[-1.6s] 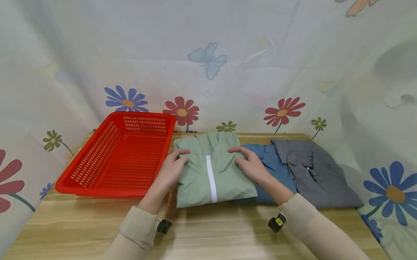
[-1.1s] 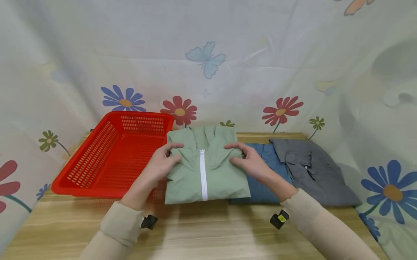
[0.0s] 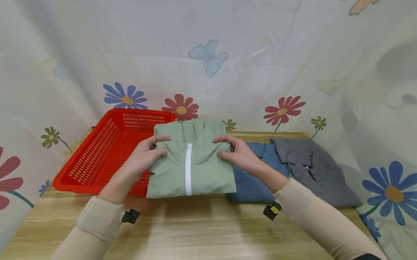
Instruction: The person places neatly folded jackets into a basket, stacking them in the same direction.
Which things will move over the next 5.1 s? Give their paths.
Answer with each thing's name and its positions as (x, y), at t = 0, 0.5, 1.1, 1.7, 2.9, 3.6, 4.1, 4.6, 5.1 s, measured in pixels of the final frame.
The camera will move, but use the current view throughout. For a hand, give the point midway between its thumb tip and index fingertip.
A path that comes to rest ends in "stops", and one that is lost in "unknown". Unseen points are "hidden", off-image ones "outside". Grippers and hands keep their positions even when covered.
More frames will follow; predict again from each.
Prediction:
folded green jacket with white zipper: (190, 159) (183, 156) (167, 155) (148, 149) (133, 147) (128, 149) (130, 155) stops
left hand: (166, 145) (160, 143) (146, 141) (131, 136) (115, 138) (111, 138) (106, 129) (130, 133) (164, 145)
right hand: (211, 147) (205, 146) (193, 144) (178, 139) (157, 141) (153, 144) (163, 139) (179, 153) (202, 162)

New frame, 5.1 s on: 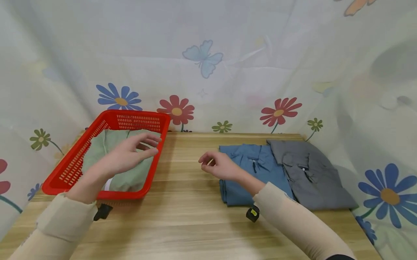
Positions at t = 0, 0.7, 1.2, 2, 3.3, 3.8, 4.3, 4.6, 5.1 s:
folded blue jacket: (257, 172) (257, 172) (249, 175) (241, 175) (229, 176) (226, 176) (223, 176) stops
left hand: (158, 147) (198, 170) (211, 173) (210, 167) (201, 162) (199, 161) (198, 160) (198, 161) (198, 165)
right hand: (197, 164) (233, 164) (252, 162) (247, 164) (251, 165) (247, 165) (245, 165) (245, 163) (241, 167)

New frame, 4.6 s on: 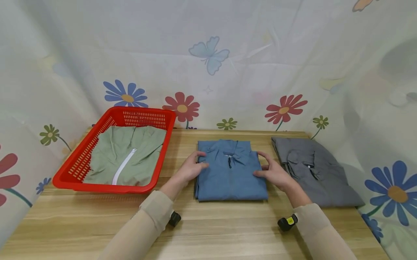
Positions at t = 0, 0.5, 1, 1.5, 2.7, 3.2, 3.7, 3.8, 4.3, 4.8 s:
folded blue jacket: (231, 171) (231, 173) (230, 173) (230, 171) (208, 156) (191, 151) (172, 147) (168, 147) (150, 144) (136, 144)
left hand: (203, 158) (203, 162) (202, 162) (201, 159) (179, 143) (161, 138) (144, 135) (141, 134) (125, 131) (113, 131)
right hand: (250, 160) (246, 164) (245, 163) (245, 159) (228, 145) (212, 138) (195, 134) (192, 135) (174, 136) (163, 136)

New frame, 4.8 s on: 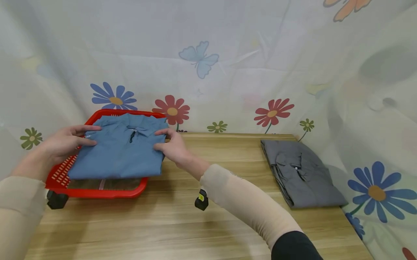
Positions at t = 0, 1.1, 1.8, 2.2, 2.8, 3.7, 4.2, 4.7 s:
folded blue jacket: (124, 147) (113, 150) (112, 154) stops
left hand: (101, 134) (91, 135) (82, 128) (95, 123) (126, 124) (168, 151) (180, 165) (189, 175)
right hand: (152, 139) (144, 145) (151, 141) (157, 143) (169, 157) (194, 178) (222, 171) (264, 153)

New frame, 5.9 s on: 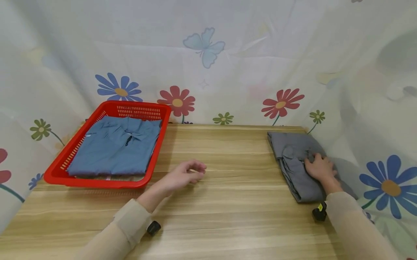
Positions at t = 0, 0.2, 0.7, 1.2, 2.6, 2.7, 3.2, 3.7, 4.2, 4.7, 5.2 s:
folded gray jacket: (308, 167) (302, 168) (286, 168) (272, 168) (230, 169) (229, 169) (230, 169) (231, 169) (231, 169) (231, 172) (230, 178)
left hand: (200, 170) (201, 170) (201, 169) (202, 169) (200, 155) (199, 154) (202, 151) (203, 152) (204, 150) (208, 158) (207, 161)
right hand: (304, 155) (299, 155) (286, 154) (276, 156) (239, 157) (240, 156) (252, 156) (248, 159) (248, 157) (244, 160) (242, 162)

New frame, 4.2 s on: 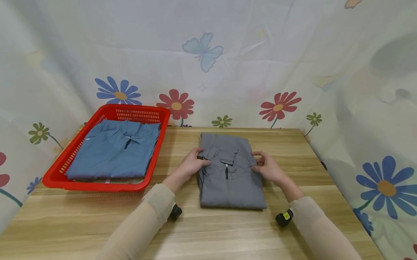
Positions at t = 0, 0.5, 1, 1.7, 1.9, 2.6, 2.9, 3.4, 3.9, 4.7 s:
folded gray jacket: (230, 171) (230, 174) (229, 179) (219, 174) (213, 168) (179, 152) (162, 148) (139, 146) (124, 145) (116, 145)
left hand: (203, 153) (208, 160) (206, 163) (195, 153) (188, 146) (154, 128) (140, 124) (122, 123) (110, 124) (102, 127)
right hand: (246, 159) (243, 162) (241, 164) (235, 157) (231, 151) (201, 134) (187, 129) (167, 129) (153, 128) (143, 135)

